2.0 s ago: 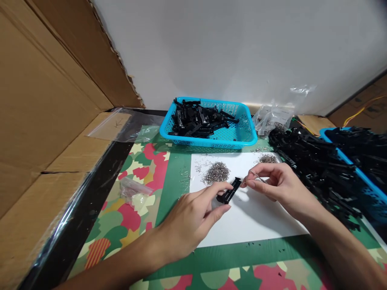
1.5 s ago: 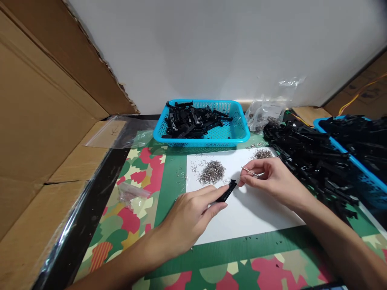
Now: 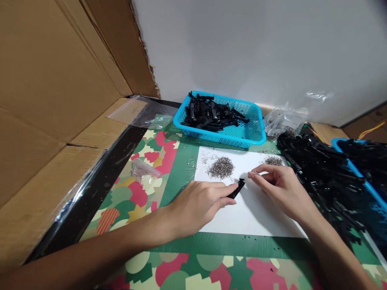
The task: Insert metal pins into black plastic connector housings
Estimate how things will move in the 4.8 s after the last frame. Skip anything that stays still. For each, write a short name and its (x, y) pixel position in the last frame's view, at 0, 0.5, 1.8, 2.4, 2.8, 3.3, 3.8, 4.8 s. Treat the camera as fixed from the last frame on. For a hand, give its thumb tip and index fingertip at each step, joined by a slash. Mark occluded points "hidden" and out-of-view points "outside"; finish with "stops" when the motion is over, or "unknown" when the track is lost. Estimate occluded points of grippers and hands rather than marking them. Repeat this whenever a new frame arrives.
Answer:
black plastic connector housing: (236, 189) (237, 190) (237, 188) (235, 179) (234, 176) (222, 182) (224, 184) hidden
thin metal rod tool: (261, 175) (268, 180) (258, 170) (276, 152) hidden hidden hidden hidden
left hand: (232, 201)/(241, 188) (232, 200)/(240, 188) (234, 199)/(241, 189) (231, 186)/(235, 174) (227, 186)/(231, 166) (217, 192)/(230, 175) (214, 198)/(233, 179) (213, 192)/(227, 188)
right hand: (247, 175)/(250, 185) (268, 164)/(253, 176) (247, 175)/(250, 180) (262, 157)/(261, 169) (250, 168)/(244, 171) (248, 174)/(247, 171) (238, 181)/(233, 181) (287, 120)/(290, 132)

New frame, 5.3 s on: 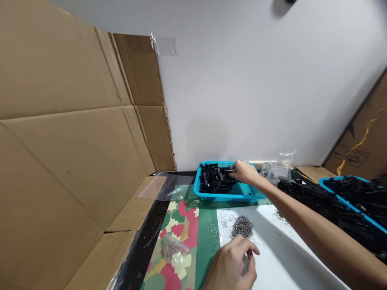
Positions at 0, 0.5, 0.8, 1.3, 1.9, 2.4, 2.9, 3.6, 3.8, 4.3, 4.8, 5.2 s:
black plastic connector housing: hidden (237, 163) (248, 204) (267, 231) (255, 221) (253, 219) (262, 235) (255, 224) (251, 221) (253, 220) (259, 233) (260, 235)
thin metal rod tool: hidden hidden hidden hidden (281, 243) (279, 242) (292, 271) (273, 243) (272, 243) (279, 253) (289, 266) (290, 270)
left hand: (250, 263)/(259, 259) (252, 252)/(256, 251) (241, 225)/(237, 211) (260, 235)/(265, 232) (250, 228)/(252, 217) (259, 235)/(264, 233) (267, 245)/(270, 261) (261, 236)/(262, 252) (259, 236)/(261, 250) (257, 239)/(262, 240) (267, 252)/(254, 224) (268, 254)/(256, 223)
right hand: (229, 173)/(231, 168) (238, 165)/(241, 168) (257, 199)/(257, 200) (275, 225)/(271, 220) (274, 249)/(276, 257) (277, 256)/(281, 260) (274, 256)/(270, 264) (269, 243)/(263, 245) (266, 244)/(262, 248) (271, 242)/(267, 246) (272, 248)/(269, 255) (274, 251)/(267, 256)

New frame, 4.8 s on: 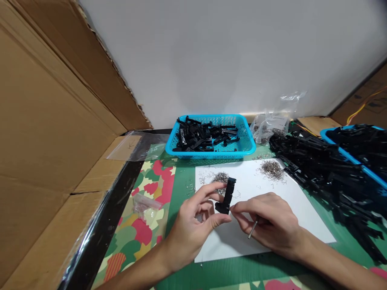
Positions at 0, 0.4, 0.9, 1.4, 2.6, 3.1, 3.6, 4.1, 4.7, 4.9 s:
black plastic connector housing: (227, 197) (228, 199) (227, 199) (229, 201) (239, 210) (240, 213) (235, 216) (236, 216) (241, 204) (230, 196)
thin metal rod tool: (253, 229) (253, 233) (253, 236) (249, 238) hidden (268, 172) (247, 193) (242, 197) (287, 152) (281, 158)
left hand: (233, 215)/(224, 187) (234, 216)/(226, 187) (231, 216)/(227, 189) (230, 217)/(230, 192) (232, 215)/(231, 209) (229, 221)/(234, 216) (232, 220)/(233, 218) (231, 219)/(234, 224) (226, 210)/(225, 204) (222, 201)/(218, 196)
right hand: (239, 211)/(233, 219) (241, 214)/(232, 220) (240, 215)/(234, 221) (244, 213)/(234, 217) (254, 180)/(245, 180) (254, 179)/(253, 189) (237, 200)/(239, 215) (234, 206)/(236, 218) (271, 159)/(270, 180) (271, 160)/(274, 175)

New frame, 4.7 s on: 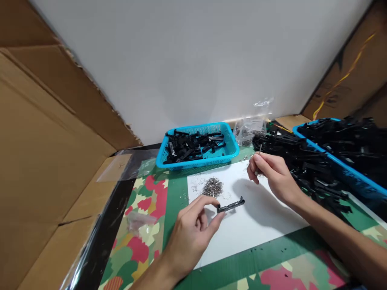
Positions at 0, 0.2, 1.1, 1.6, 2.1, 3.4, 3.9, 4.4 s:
black plastic connector housing: (230, 205) (219, 200) (223, 208) (226, 211) stops
thin metal rod tool: (260, 152) (258, 157) (249, 175) (249, 173) (250, 177) (238, 194) (239, 192) (243, 178)
left hand: (217, 214)/(216, 208) (212, 206)/(209, 202) (217, 217)/(217, 213) (220, 221)/(221, 217) (222, 225)/(223, 220) (223, 226)/(229, 222) stops
right hand: (249, 160)/(251, 178) (251, 161)/(255, 174) (246, 184)/(248, 190) (245, 186)/(248, 186) (245, 189)/(249, 193) (231, 200)/(246, 210) (234, 199)/(237, 207) (238, 183)/(239, 199)

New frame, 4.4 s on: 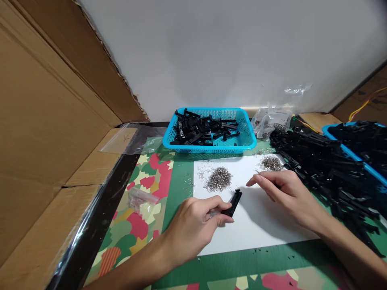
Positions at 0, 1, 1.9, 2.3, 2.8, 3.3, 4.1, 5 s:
black plastic connector housing: (233, 203) (237, 205) (235, 204) (230, 194) (248, 159) (348, 133) hidden hidden
thin metal rod tool: (259, 172) (256, 177) (255, 175) (264, 173) (276, 171) hidden hidden (249, 197)
left hand: (226, 217)/(231, 214) (230, 218)/(236, 212) (226, 214)/(232, 212) (218, 200)/(224, 197) (210, 186)/(207, 166) (208, 191)/(219, 200) (208, 205)/(222, 213) (211, 187)/(214, 191)
right hand: (254, 176)/(249, 193) (246, 186)/(246, 193) (245, 184)/(248, 192) (245, 179)/(240, 186) (263, 163)/(259, 166) (337, 130)/(333, 140) (224, 138)/(224, 132) (225, 184)/(222, 181)

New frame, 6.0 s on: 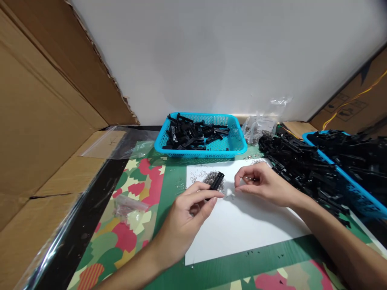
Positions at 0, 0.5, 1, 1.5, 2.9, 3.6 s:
black plastic connector housing: (215, 184) (220, 196) (214, 191) (213, 184) (223, 195) (223, 200)
thin metal rod tool: (248, 179) (247, 208) (238, 199) (246, 205) (234, 234) (243, 208)
left hand: (216, 198)/(224, 198) (219, 203)/(222, 217) (216, 200)/(218, 211) (212, 195)/(222, 190) (227, 210)/(221, 191) (228, 215)/(220, 200)
right hand: (232, 190)/(237, 192) (226, 207)/(225, 214) (223, 205)/(219, 208) (230, 195)/(227, 200) (232, 214)/(221, 217) (237, 201)/(227, 207)

